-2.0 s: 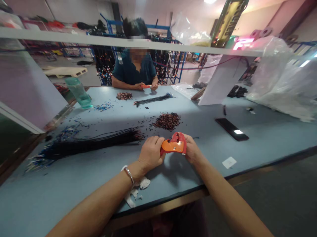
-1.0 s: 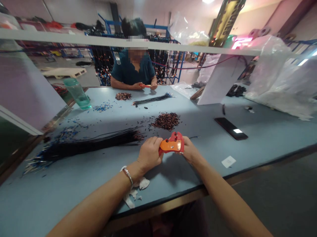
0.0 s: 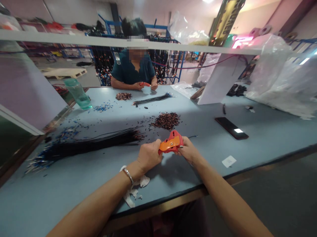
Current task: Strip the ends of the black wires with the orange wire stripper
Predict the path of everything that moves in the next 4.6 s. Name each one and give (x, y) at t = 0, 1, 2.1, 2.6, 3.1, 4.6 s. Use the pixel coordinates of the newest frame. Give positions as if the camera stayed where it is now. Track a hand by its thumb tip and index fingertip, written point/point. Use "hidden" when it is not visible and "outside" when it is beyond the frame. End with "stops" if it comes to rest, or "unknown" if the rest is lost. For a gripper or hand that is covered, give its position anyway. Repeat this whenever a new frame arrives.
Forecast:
orange and red wire stripper: (167, 144) (151, 134) (153, 133) (156, 137) (165, 145) (162, 142)
left hand: (161, 151)/(161, 149) (152, 135)/(160, 137) (158, 142)/(163, 140) (164, 149)/(165, 143) (162, 151)/(165, 144) (167, 156)/(172, 147)
right hand: (171, 147)/(174, 149) (175, 138)/(173, 139) (176, 135)/(177, 138) (181, 132)/(182, 136) (182, 132)/(182, 135) (183, 132)/(181, 131)

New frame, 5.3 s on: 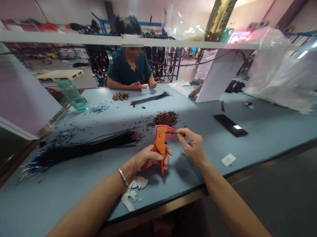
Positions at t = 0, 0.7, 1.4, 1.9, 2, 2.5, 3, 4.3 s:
orange and red wire stripper: (160, 145) (160, 144) (161, 144) (161, 144) (160, 144) (160, 144) (160, 144) (152, 138)
left hand: (163, 158)/(171, 154) (163, 159)/(171, 154) (163, 159)/(172, 154) (165, 158)/(172, 154) (165, 157)/(172, 154) (165, 156)/(168, 156) (167, 156)/(164, 158) (163, 148)/(158, 151)

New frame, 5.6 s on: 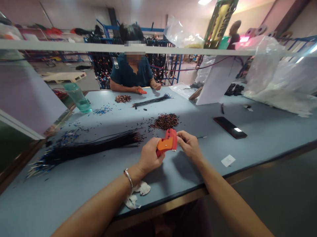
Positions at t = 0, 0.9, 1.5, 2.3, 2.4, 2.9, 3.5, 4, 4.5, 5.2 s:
orange and red wire stripper: (165, 144) (170, 150) (170, 150) (169, 150) (169, 150) (168, 149) (168, 147) (144, 134) (157, 142) (142, 135)
left hand: (163, 151)/(164, 144) (165, 152)/(164, 146) (165, 152)/(164, 147) (163, 153)/(165, 147) (164, 152)/(164, 148) (161, 153)/(162, 151) (162, 152)/(161, 152) (156, 139)/(153, 138) (158, 143)/(166, 146) (144, 131)/(150, 134)
right hand: (175, 137)/(175, 140) (172, 148)/(172, 149) (170, 148)/(172, 149) (170, 150)/(172, 150) (171, 150)/(172, 150) (178, 152)/(175, 155) (172, 150)/(174, 152) (171, 141)/(169, 142) (173, 143)/(169, 145) (172, 143)/(170, 146)

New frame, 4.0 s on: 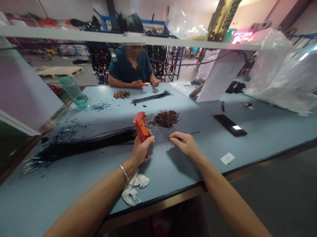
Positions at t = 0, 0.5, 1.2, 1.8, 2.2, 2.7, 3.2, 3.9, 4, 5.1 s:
orange and red wire stripper: (143, 131) (156, 139) (141, 132) (157, 138) (156, 137) (153, 135) (160, 141) stops
left hand: (155, 136)/(152, 135) (157, 140)/(165, 143) (143, 128)/(149, 131) (162, 148)/(166, 146) (160, 145)/(166, 144) (161, 145)/(162, 138) (166, 151)/(163, 146) (163, 150)/(163, 144) (166, 154)/(165, 147) (160, 158)/(170, 146)
right hand: (171, 138)/(169, 140) (173, 140)/(169, 142) (172, 140)/(170, 143) (172, 139)/(169, 139) (176, 134)/(176, 136) (178, 134)/(178, 137) (170, 139)/(171, 143) (179, 131)/(179, 134) stops

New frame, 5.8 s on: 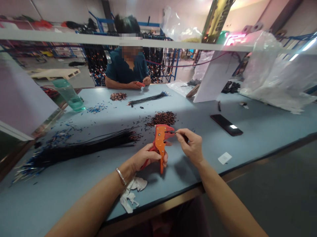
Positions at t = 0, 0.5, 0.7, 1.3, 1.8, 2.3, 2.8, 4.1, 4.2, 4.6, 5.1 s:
orange and red wire stripper: (159, 144) (159, 144) (159, 144) (159, 145) (160, 145) (160, 145) (160, 145) (161, 147) (161, 147) (161, 146) (149, 136)
left hand: (162, 157)/(170, 145) (163, 158)/(169, 152) (162, 159)/(169, 152) (163, 159)/(169, 154) (165, 160)/(168, 157) (166, 161)/(167, 158) (166, 160)/(166, 159) (170, 159)/(163, 164) (170, 159)/(163, 164) (169, 157)/(161, 162) (159, 143)/(158, 143)

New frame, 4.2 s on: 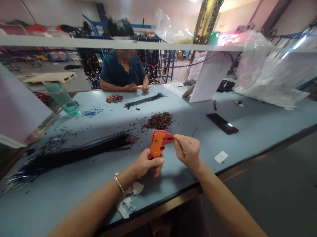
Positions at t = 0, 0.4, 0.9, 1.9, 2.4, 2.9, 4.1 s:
orange and red wire stripper: (157, 149) (156, 148) (145, 138) (162, 147) stops
left hand: (166, 161)/(159, 166) (165, 159)/(158, 164) (155, 145)/(154, 145) (156, 153)/(157, 146) (156, 152)/(157, 146) (156, 152)/(158, 146) (159, 152)/(155, 155)
right hand: (175, 139)/(171, 139) (175, 140)/(171, 137) (177, 134)/(174, 135) (164, 144)/(165, 145) (165, 149)/(168, 149) (168, 151)/(168, 152) (166, 149)/(169, 153)

